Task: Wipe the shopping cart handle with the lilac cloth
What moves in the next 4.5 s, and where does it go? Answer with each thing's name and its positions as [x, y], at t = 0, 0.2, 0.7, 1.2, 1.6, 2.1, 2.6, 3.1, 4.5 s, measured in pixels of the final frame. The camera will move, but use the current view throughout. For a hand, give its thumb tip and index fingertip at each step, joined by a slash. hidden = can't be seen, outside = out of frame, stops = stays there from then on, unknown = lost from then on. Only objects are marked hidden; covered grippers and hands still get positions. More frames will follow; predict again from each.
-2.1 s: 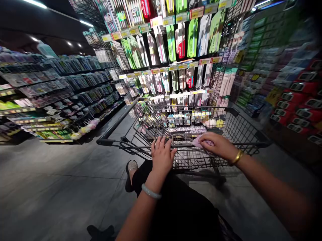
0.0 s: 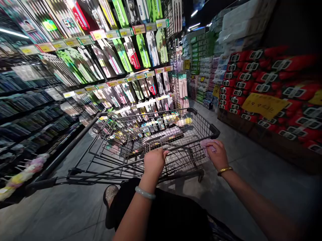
lilac cloth: [206, 146] [197, 152] [189, 158] [183, 165] [175, 165] [171, 170] [168, 170] [161, 161] [163, 164]
black wire shopping cart: [153, 144] [153, 146] [151, 151] [152, 152] [150, 154] [147, 156] [146, 155] [147, 154] [150, 153]
left hand: [168, 152]/[161, 156] [166, 153]/[159, 157] [158, 158]/[152, 163] [153, 159]/[149, 167] [163, 161]/[159, 164] [161, 164]/[158, 167] [160, 166]/[158, 167] [158, 168]/[156, 171] [157, 170]/[155, 172]
right hand: [207, 148]/[205, 147] [200, 152]/[197, 152] [191, 165]/[187, 164] [186, 171]/[182, 171] [180, 174]/[176, 176] [175, 177]/[171, 179] [164, 170]/[160, 159] [168, 166]/[159, 167] [165, 168]/[162, 171]

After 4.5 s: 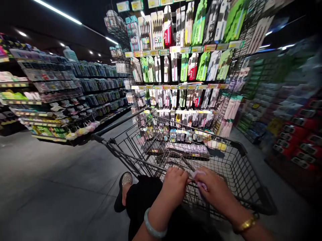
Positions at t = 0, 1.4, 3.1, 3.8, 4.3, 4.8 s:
lilac cloth: [199, 178] [202, 166] hidden [210, 183] stops
black wire shopping cart: [186, 159] [192, 159] [189, 155] [188, 155] [188, 152] [188, 151]
left hand: [189, 180]/[187, 181] [192, 176]/[187, 180] [193, 177]/[188, 179] [192, 176]/[187, 180] [194, 175]/[188, 177] [206, 177]/[202, 168]
right hand: [201, 183]/[196, 184] [202, 173]/[197, 167] unknown

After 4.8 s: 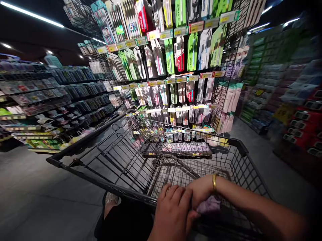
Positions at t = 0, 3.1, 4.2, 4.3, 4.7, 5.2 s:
lilac cloth: [209, 206] [211, 215] [229, 217] [227, 218] [234, 194] [220, 183]
black wire shopping cart: [174, 167] [169, 171] [176, 188] [176, 188] [174, 181] [178, 179]
left hand: [197, 210]/[192, 193] [203, 219]/[184, 214] [152, 198]/[153, 195] [151, 197]/[150, 196] [164, 191]/[161, 194] [154, 184]/[154, 170]
right hand: [196, 212]/[191, 209] [211, 220]/[200, 218] [231, 226]/[227, 209] [231, 224]/[227, 210] [239, 199]/[235, 188] [220, 188]/[216, 177]

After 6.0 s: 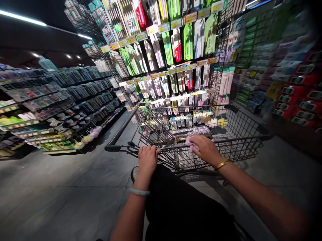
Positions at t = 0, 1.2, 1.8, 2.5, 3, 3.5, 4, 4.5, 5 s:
lilac cloth: [190, 143] [174, 146] [161, 147] [184, 156] [184, 148] [206, 143] [206, 145] [201, 146] [198, 152]
black wire shopping cart: [189, 137] [188, 138] [189, 138] [191, 137] [187, 136] [184, 137] [179, 140] [170, 138] [172, 140]
left hand: [159, 149]/[156, 152] [159, 155]/[157, 143] [147, 156]/[146, 144] [174, 147]/[175, 140] [177, 145]/[173, 148] [172, 146]/[168, 150] [179, 148]/[174, 152] [166, 148]/[162, 153] [184, 150]/[179, 154]
right hand: [193, 147]/[189, 142] [178, 149]/[174, 144] [161, 155]/[155, 153] [173, 170]/[171, 169] [178, 164]/[177, 164] [207, 144]/[204, 140] [210, 150]/[205, 145] [207, 149]/[202, 144] [202, 160]/[194, 159]

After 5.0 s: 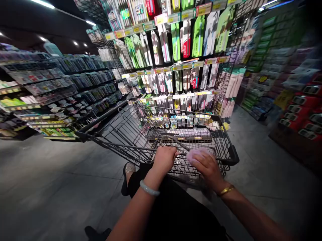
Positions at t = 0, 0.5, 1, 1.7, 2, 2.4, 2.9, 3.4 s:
lilac cloth: [194, 156] [188, 168] [187, 166] [203, 167] [214, 154] [212, 165] [209, 171] [223, 143]
black wire shopping cart: [169, 139] [170, 141] [171, 141] [170, 140] [168, 139] [165, 142] [161, 144] [165, 141]
left hand: [179, 152]/[174, 155] [177, 154]/[173, 156] [179, 155]/[174, 157] [199, 162]/[196, 154] [198, 162]/[195, 160] [196, 163]/[189, 164] [203, 176]/[192, 175] [202, 177]/[191, 178]
right hand: [198, 165]/[188, 162] [183, 175]/[180, 177] [187, 177]/[185, 177] [203, 177]/[199, 179] [219, 166]/[213, 161] [213, 169]/[207, 166] [213, 171]/[212, 174] [221, 146]/[219, 148]

